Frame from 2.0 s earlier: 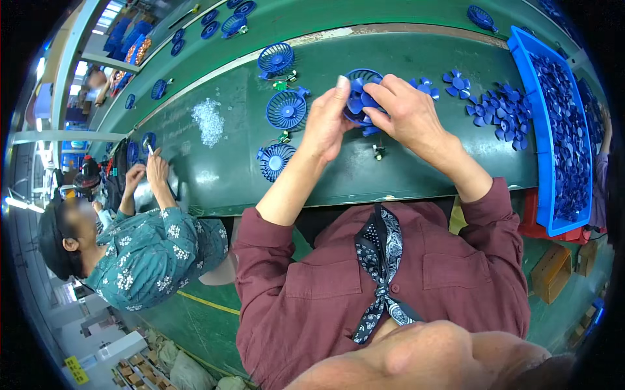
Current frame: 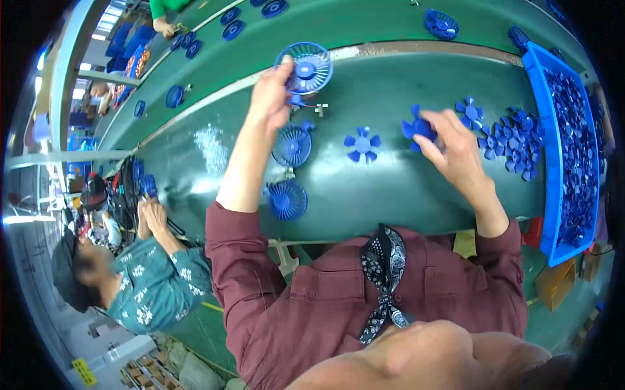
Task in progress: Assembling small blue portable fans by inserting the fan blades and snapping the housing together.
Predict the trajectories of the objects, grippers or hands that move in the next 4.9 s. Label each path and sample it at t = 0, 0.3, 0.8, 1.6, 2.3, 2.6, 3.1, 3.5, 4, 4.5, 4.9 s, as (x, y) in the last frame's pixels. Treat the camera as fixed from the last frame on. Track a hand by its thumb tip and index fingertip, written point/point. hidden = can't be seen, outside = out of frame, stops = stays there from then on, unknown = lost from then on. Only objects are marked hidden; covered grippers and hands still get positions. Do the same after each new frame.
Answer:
blue fan housing: (305, 68) (369, 129) (384, 154) (436, 15) (436, 15) (436, 15) (436, 15) (436, 15) (436, 15) hidden hidden
blue fan housing: (272, 88) (272, 88) (272, 88) (272, 88) (272, 88) (273, 81) (274, 69) (363, 151) (363, 188) (432, 111) (449, 95)
blue fan housing: (175, 96) (175, 96) (175, 96) (187, 89) (343, 60) (365, 80) (365, 80) (365, 80) (365, 80) (365, 80) (360, 86)
blue fan blade: (420, 128) (374, 131) (382, 155) (443, 14) (443, 14) (443, 14) (443, 14) (443, 14) (443, 14) hidden hidden
blue fan blade: (470, 113) (470, 113) (470, 113) (470, 113) (463, 106) (461, 117) (452, 131) (378, 148) (365, 171) (424, 107) (443, 84)
left hand: (287, 58)/(301, 66) (346, 112)/(368, 124) (380, 165)/(378, 152) (193, 95)/(188, 93) (341, 88)/(340, 74) (295, 65)/(286, 53) (262, 65)/(268, 71) (342, 103)/(360, 116) (368, 163)/(365, 151) (367, 96)/(354, 81) (347, 73)/(340, 73)
right hand: (420, 142)/(425, 118) (387, 159)/(388, 138) (396, 174)/(404, 142) (486, 118)/(485, 99) (473, 119)/(475, 103) (460, 120)/(468, 112) (450, 137)/(457, 119) (389, 156)/(391, 133) (383, 173)/(388, 146) (431, 114)/(438, 108) (488, 156)/(483, 139)

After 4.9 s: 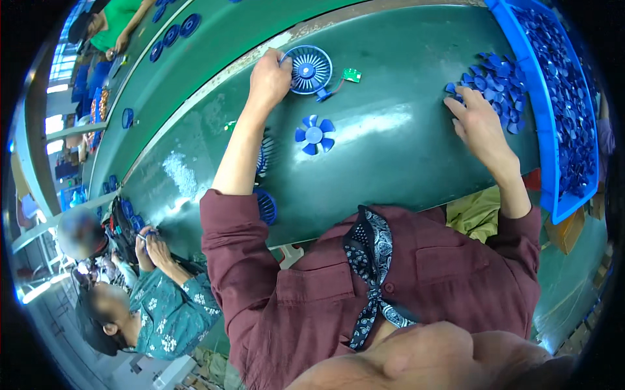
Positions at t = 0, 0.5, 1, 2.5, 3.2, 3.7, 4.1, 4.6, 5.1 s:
blue fan housing: (383, 65) (403, 33) outside outside outside hidden hidden hidden hidden
blue fan housing: (307, 70) (264, 125) (289, 148) (280, 73) (296, 45) stops
blue fan housing: (264, 154) (264, 154) (264, 154) (264, 154) (261, 141) (322, 146) (320, 145) (312, 144) (330, 136)
blue fan blade: (386, 50) (407, 14) outside hidden hidden hidden hidden hidden hidden
blue fan blade: (459, 96) (403, 104) (397, 104) (292, 55) hidden hidden hidden hidden hidden
blue fan blade: (313, 135) (313, 135) (313, 135) (313, 135) (320, 137) (313, 160) (303, 164) (290, 164) (304, 162)
left hand: (289, 61)/(284, 63) (251, 118)/(263, 119) (284, 139)/(292, 135) (262, 83)/(248, 75) (252, 127)/(254, 129) (312, 145)/(320, 138) (314, 150)/(312, 139) (301, 155)/(297, 143) (308, 167)/(294, 153)
right hand: (461, 115)/(452, 98) (421, 97)/(416, 87) (399, 111)/(399, 94) (315, 54)/(320, 51) (333, 137)/(327, 124) (332, 157)/(325, 144) (325, 160)/(313, 147) (319, 158)/(301, 134) (320, 144)/(325, 139)

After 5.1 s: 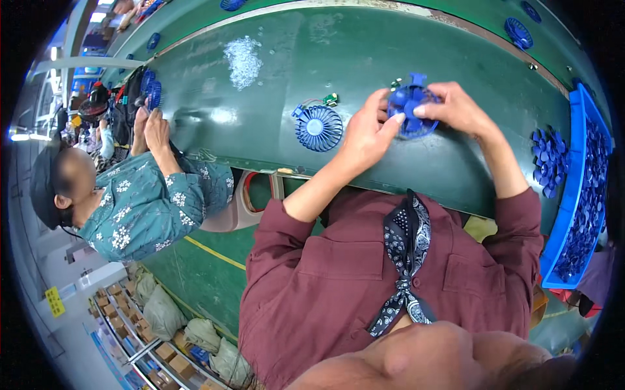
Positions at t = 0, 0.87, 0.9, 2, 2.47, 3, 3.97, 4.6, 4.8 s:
blue fan housing: (412, 111) (395, 108) (396, 104) (492, 7) (492, 7) hidden hidden hidden hidden
blue fan housing: (318, 128) (318, 128) (318, 128) (331, 118) (367, 115) (435, 105) stops
blue fan blade: (412, 110) (391, 107) (393, 105) outside hidden hidden hidden hidden hidden
left hand: (399, 120)/(389, 101) (387, 115)/(376, 102) (381, 117)/(366, 99) (348, 138)/(318, 105) (374, 140)/(362, 88) (434, 133)/(442, 90) unknown
right hand: (419, 108)/(422, 107) (399, 115)/(400, 111) (404, 104)/(405, 101) (286, 50)/(287, 44) (423, 94)/(419, 94) (478, 96)/(470, 95) (467, 101)/(458, 104) stops

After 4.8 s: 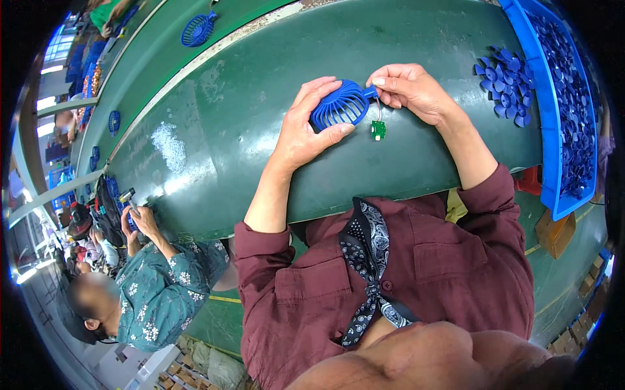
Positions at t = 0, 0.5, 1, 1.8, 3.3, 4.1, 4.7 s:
blue fan housing: (340, 107) (335, 102) (347, 114) (351, 113) (312, 108) (303, 94) (326, 98)
blue fan housing: (197, 30) (197, 30) (209, 13) (217, 98) (212, 119) stops
blue fan blade: hidden hidden hidden hidden hidden (394, 71) (323, 110)
left hand: (352, 131)/(340, 87) (351, 122)/(333, 85) (233, 24)/(227, 6) (239, 96)/(237, 82) (275, 90)/(326, 71) (282, 83)/(305, 79) (306, 87)/(324, 87)
right hand: (376, 79)/(371, 87) (375, 78)/(364, 78) (372, 90)/(369, 92) (366, 93)/(365, 96) (345, 71)/(336, 62) (404, 70)/(403, 53) (346, 114)/(341, 93)

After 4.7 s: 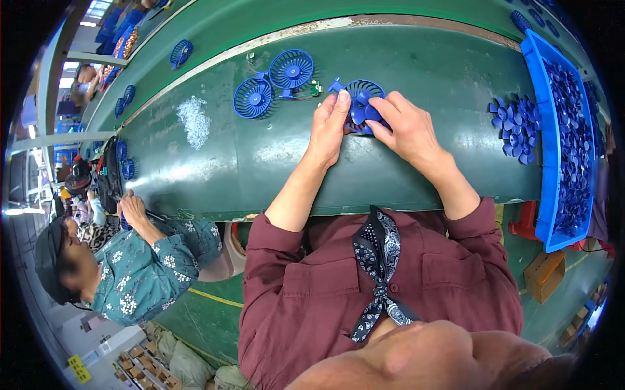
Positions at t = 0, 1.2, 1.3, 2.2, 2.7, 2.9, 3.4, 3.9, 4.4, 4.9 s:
blue fan housing: (362, 105) (463, 7) stops
blue fan housing: (291, 69) (282, 76) (284, 76) (342, 112) (359, 97) (359, 99) (338, 127) (324, 131) (340, 61) outside
blue fan housing: (253, 97) (253, 97) (253, 97) (253, 97) (253, 97) (253, 97) (253, 97) (253, 97) (253, 97) (285, 116)
blue fan blade: (367, 108) (452, 6) (452, 6) (452, 6) (452, 6) (452, 6) hidden hidden hidden hidden
blue fan blade: hidden hidden hidden (500, 94) (465, 89) (390, 116) (258, 187) (272, 166) (331, 64) outside
left hand: (344, 93)/(357, 98) (308, 92)/(294, 74) (309, 95)/(297, 77) (328, 92)/(321, 87) (346, 78)/(353, 82) (348, 81)/(360, 86) (378, 94)/(384, 93) (378, 100)/(369, 88) (351, 84)/(336, 67) (297, 102)/(287, 89)
right hand: (373, 124)/(373, 104) (432, 43)/(440, 36) (442, 50)/(451, 40) (455, 82)/(459, 72) (452, 78)/(457, 66) (419, 85)/(425, 62) (382, 108)/(373, 88) (391, 100)/(383, 70) (378, 48)/(390, 38) (440, 104)/(443, 84)

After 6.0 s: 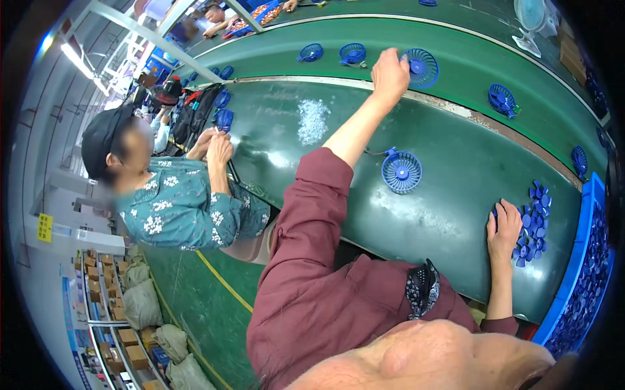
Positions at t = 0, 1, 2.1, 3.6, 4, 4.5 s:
blue fan housing: (401, 172) (401, 172) (401, 172) (415, 182) (448, 176) (461, 189)
blue fan housing: (418, 68) (455, 209) (446, 194) (552, 161) (552, 161) hidden
blue fan blade: (501, 214) (508, 223) (498, 209) (552, 161) (552, 161) hidden
blue fan blade: hidden hidden hidden hidden (547, 195) (464, 190)
left hand: (409, 61)/(404, 59) (469, 207)/(472, 197) (454, 179)/(456, 184) (421, 160)/(432, 147) (436, 154)/(434, 151) (452, 160)/(461, 175)
right hand: (496, 217)/(501, 206) (508, 215)/(509, 212) (495, 212)/(506, 203) (542, 183)/(550, 172) (546, 199)/(554, 193) (468, 204)/(477, 190)

